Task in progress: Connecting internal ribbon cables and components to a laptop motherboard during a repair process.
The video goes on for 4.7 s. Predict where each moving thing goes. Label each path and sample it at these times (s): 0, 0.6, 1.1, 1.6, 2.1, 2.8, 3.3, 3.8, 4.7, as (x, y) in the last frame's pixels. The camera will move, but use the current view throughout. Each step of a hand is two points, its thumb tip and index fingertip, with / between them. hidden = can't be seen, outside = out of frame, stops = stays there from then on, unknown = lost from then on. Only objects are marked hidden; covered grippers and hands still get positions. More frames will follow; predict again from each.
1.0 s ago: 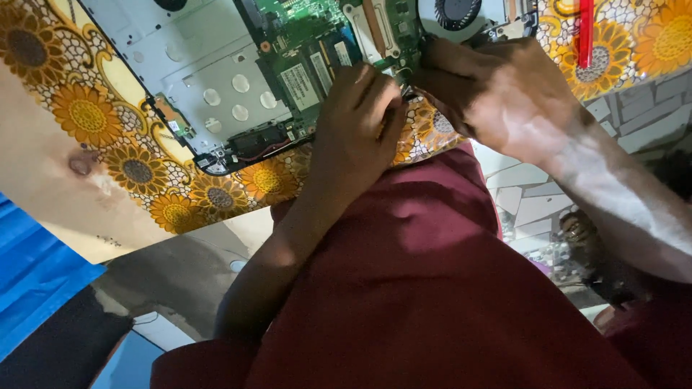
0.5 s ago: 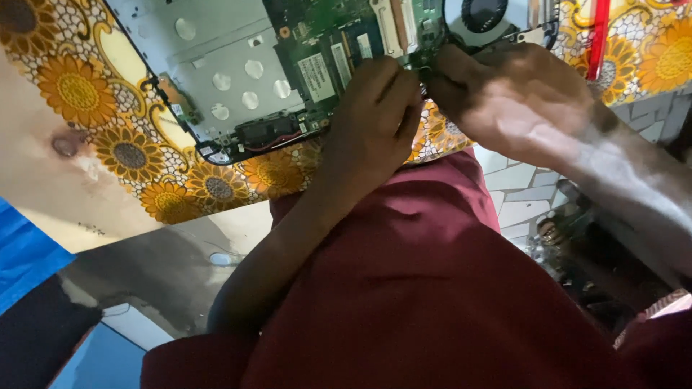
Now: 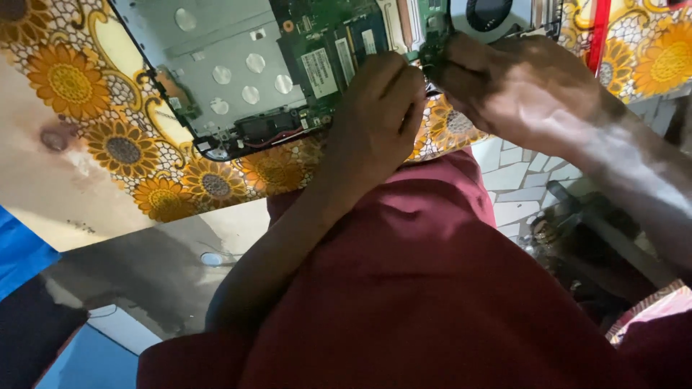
thin white and black wire cable with connector: (429, 83) (434, 79) (434, 76) (435, 75) (439, 75) (443, 73) (443, 73) (449, 70) (449, 69)
left hand: (421, 84)/(416, 95) (417, 83)/(413, 95) (418, 87)/(412, 97) (418, 88)/(411, 97) (434, 94)/(420, 87) (431, 83)/(423, 93) (435, 82)/(427, 88) stops
right hand: (468, 64)/(446, 64) (531, 28)/(468, 28) (492, 87)/(453, 73) (454, 81)/(448, 74) (467, 82)/(454, 70) (460, 80)/(461, 81) (459, 84)/(461, 83) (466, 86)/(460, 94) (476, 93)/(468, 90)

